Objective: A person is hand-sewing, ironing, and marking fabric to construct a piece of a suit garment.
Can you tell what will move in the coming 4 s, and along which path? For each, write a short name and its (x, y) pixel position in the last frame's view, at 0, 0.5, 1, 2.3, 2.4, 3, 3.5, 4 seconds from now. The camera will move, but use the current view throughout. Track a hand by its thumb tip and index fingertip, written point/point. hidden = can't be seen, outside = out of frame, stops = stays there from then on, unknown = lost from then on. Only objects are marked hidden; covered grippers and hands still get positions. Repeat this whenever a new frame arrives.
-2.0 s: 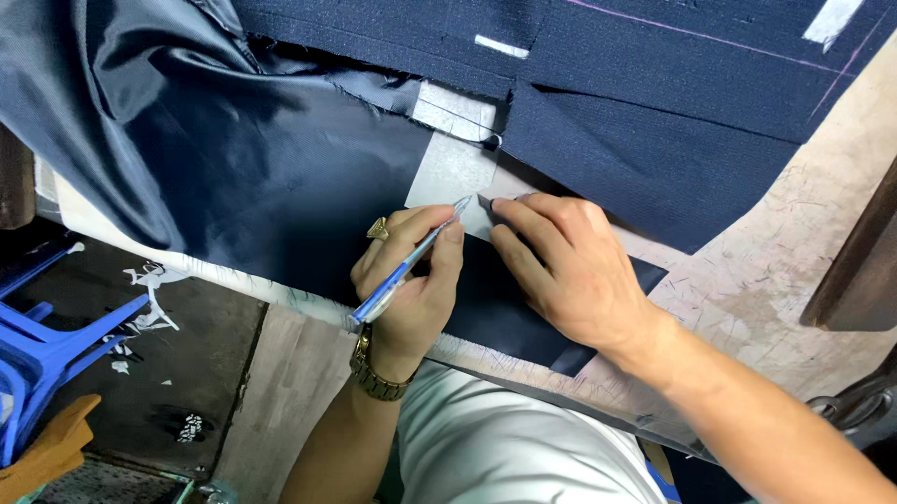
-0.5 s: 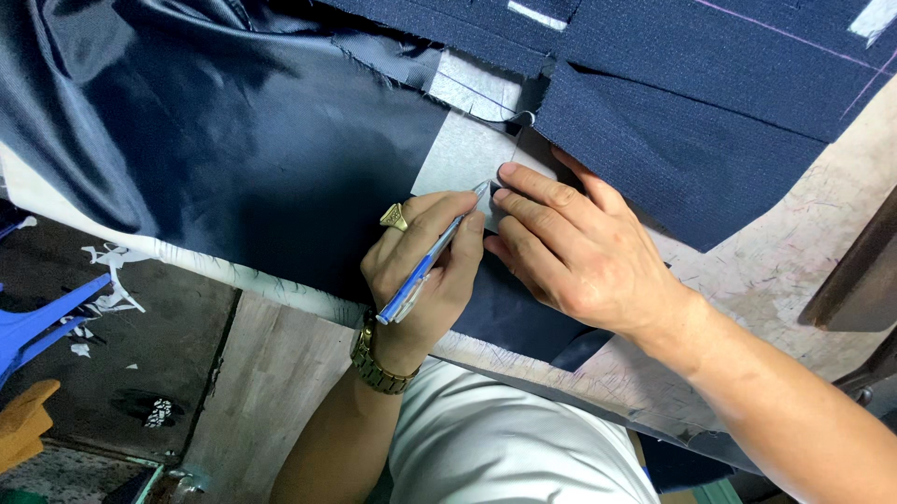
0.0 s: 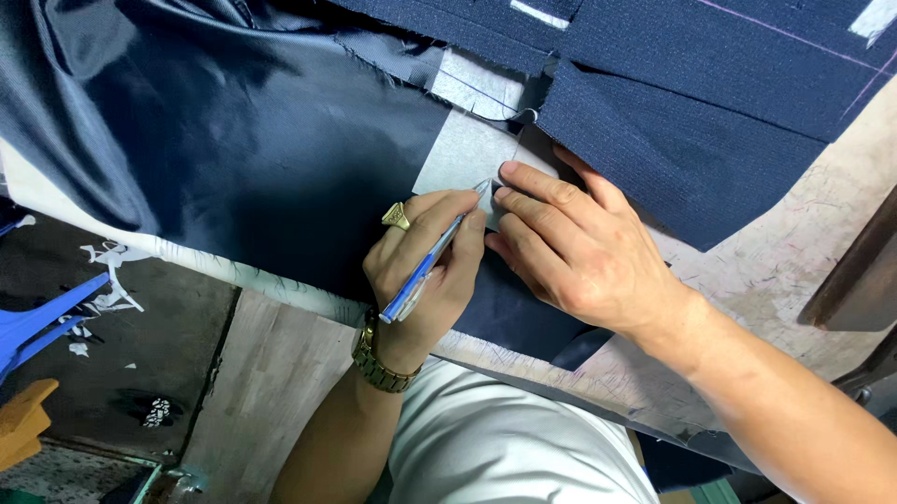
blue ballpoint pen: (435, 252) (432, 253) (432, 255) (417, 319) (500, 390) (788, 490) (734, 486) (710, 406)
left hand: (475, 207)/(472, 195) (473, 207)/(470, 196) (473, 207)/(470, 195) (470, 251)/(466, 225) (522, 302)/(524, 283) (572, 287)/(619, 268) (557, 323)/(600, 308) (274, 291)/(301, 270)
right hand: (486, 233)/(506, 221) (485, 232)/(505, 221) (485, 231)/(503, 223) (502, 283)/(525, 268) (540, 377)/(543, 315) (689, 374)/(673, 367) (633, 353)/(657, 348) (660, 353)/(686, 324)

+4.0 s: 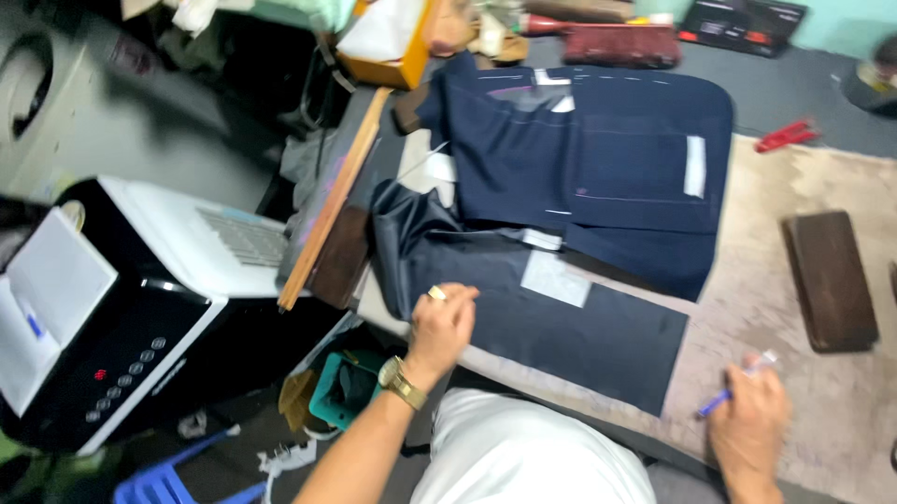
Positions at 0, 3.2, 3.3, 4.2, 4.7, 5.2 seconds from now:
blue ballpoint pen: (734, 386) (755, 380) stops
sewing needle with white thread: hidden (274, 195) (259, 181) (364, 155) (453, 171) (482, 266)
left hand: (468, 303)/(478, 293) (274, 202)/(279, 211) (257, 187)/(258, 197) (355, 170)/(359, 163) (451, 186)/(456, 182) (479, 274)/(479, 268)

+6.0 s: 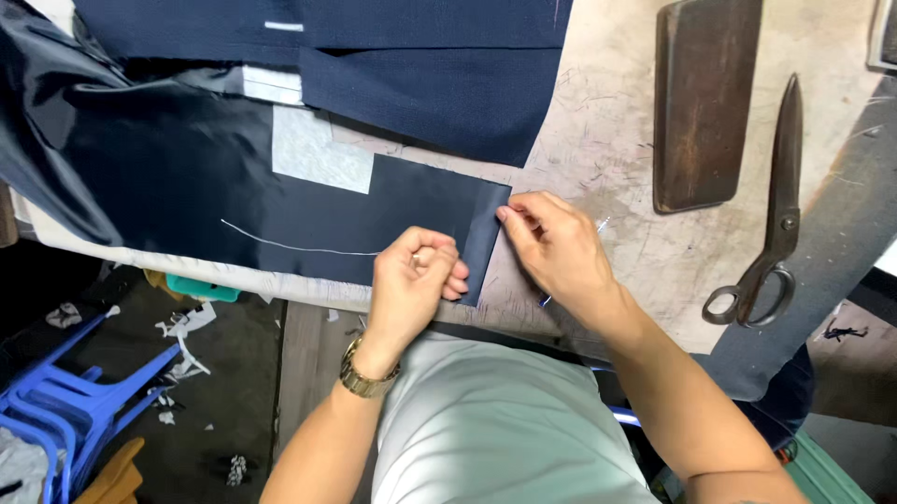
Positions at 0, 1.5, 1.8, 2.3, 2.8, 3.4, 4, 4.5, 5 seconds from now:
dark satin lining fabric: (238, 175) (249, 173) (251, 177) (249, 177) (251, 182) (253, 184) stops
sewing needle with white thread: (455, 245) (471, 218) (472, 216) (472, 219) (474, 219) (476, 222) stops
left hand: (451, 247)/(454, 245) (469, 233)/(474, 235) (469, 231)/(475, 233) (469, 232)/(474, 233) (466, 231)/(473, 230) (469, 234)/(475, 231) (472, 237)/(478, 235) (473, 234)/(481, 230) (474, 230)/(479, 229)
right hand: (505, 213)/(504, 210) (479, 228)/(487, 224) (502, 221)/(510, 209) (490, 218)/(507, 175) (488, 204)/(498, 175) (489, 209)/(497, 182) (502, 209)/(511, 186) (492, 202)/(505, 180) (489, 208)/(502, 188)

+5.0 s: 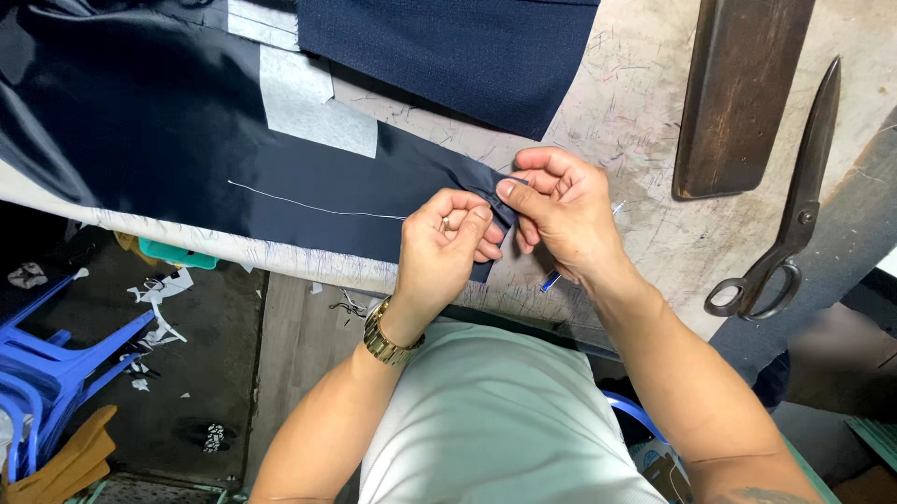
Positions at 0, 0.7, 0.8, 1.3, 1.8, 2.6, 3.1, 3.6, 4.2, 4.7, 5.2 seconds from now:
dark satin lining fabric: (245, 147) (244, 146) (245, 145) (247, 146) (248, 147) (248, 147) (246, 148) (245, 148) (245, 146) (227, 136) (204, 144)
sewing needle with white thread: (493, 200) (494, 198) (495, 199) (495, 202) (497, 203) (496, 200) (495, 201) (495, 202) (496, 195) (495, 203) (495, 154)
left hand: (483, 208)/(488, 207) (485, 207)/(491, 206) (485, 207)/(491, 205) (483, 209)/(489, 207) (486, 208)/(491, 206) (486, 207)/(492, 204) (485, 208)/(491, 206) (484, 208)/(491, 205) (484, 201)/(491, 200) (486, 207)/(485, 219) (492, 120)/(496, 128)
right hand: (501, 184)/(516, 164) (506, 191)/(522, 164) (506, 186)/(520, 161) (508, 179)/(525, 156) (509, 183)/(527, 159) (509, 189)/(526, 167) (512, 184)/(529, 162) (512, 185)/(528, 162) (507, 194)/(522, 178) (498, 200)/(518, 178) (496, 204)/(502, 180)

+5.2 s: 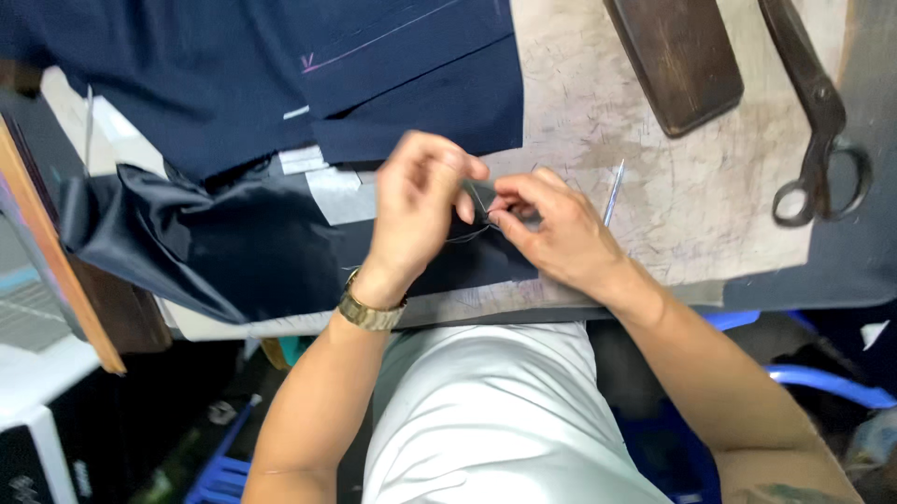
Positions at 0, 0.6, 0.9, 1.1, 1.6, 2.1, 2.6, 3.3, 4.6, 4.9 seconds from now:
dark satin lining fabric: (287, 252) (343, 244) (336, 242) (334, 242) (350, 253) (364, 253) (370, 251) (364, 251) (300, 246) (357, 246)
sewing needle with white thread: (469, 175) (235, 37) (194, 27) (174, 27) (466, 144) (493, 172) (489, 162) (481, 185) (507, 201) (272, 159)
left hand: (456, 153)/(462, 157) (207, 18)/(221, 23) outside/(174, 10) (139, 0)/(159, 13) (448, 130)/(468, 130) (493, 173)/(491, 183) (480, 155)/(495, 159) (484, 178)/(476, 186) (500, 214)/(505, 215) (257, 159)/(270, 148)
right hand: (497, 212)/(491, 192) (498, 190)/(495, 166) (496, 188)/(495, 169) (496, 188)/(493, 171) (493, 193)/(489, 162) (486, 215)/(496, 181) (500, 198)/(521, 172) (496, 200)/(517, 167) (508, 204)/(526, 181) (522, 188)/(548, 173)

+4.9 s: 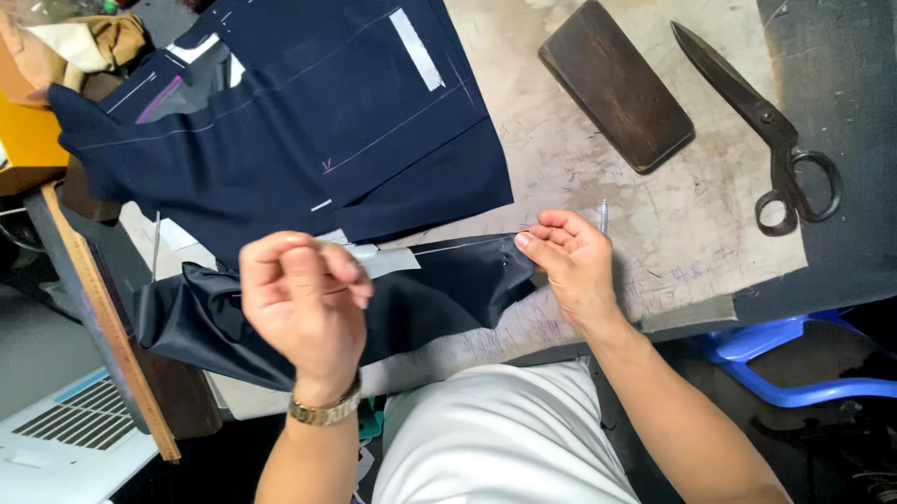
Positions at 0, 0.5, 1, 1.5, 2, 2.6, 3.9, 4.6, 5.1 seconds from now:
dark satin lining fabric: (381, 311) (357, 309) (329, 308) (335, 302) (335, 304) (331, 304) (323, 320) (340, 321) (340, 321)
sewing needle with white thread: (306, 248) (242, 224) (470, 241) (498, 244) (498, 245) (498, 251) (359, 491) (492, 364) (519, 377)
large tailor's shears: (771, 123) (771, 123) (771, 123) (771, 123) (771, 123) (771, 123) (771, 123) (749, 104) (739, 96)
left hand: (294, 250)/(303, 240) (237, 234)/(236, 223) (460, 247)/(468, 242) (484, 252)/(490, 249) (487, 252)/(494, 248) (484, 254)/(495, 254) outside/(343, 497) (495, 376)/(484, 360) (517, 388)/(517, 380)
right hand: (518, 238)/(540, 222) (517, 234)/(538, 216) (516, 237)/(536, 217) (519, 240)/(535, 222) (517, 245)/(531, 222) (505, 247)/(518, 223) (524, 224)/(540, 207) outside (706, 97)/(746, 79)

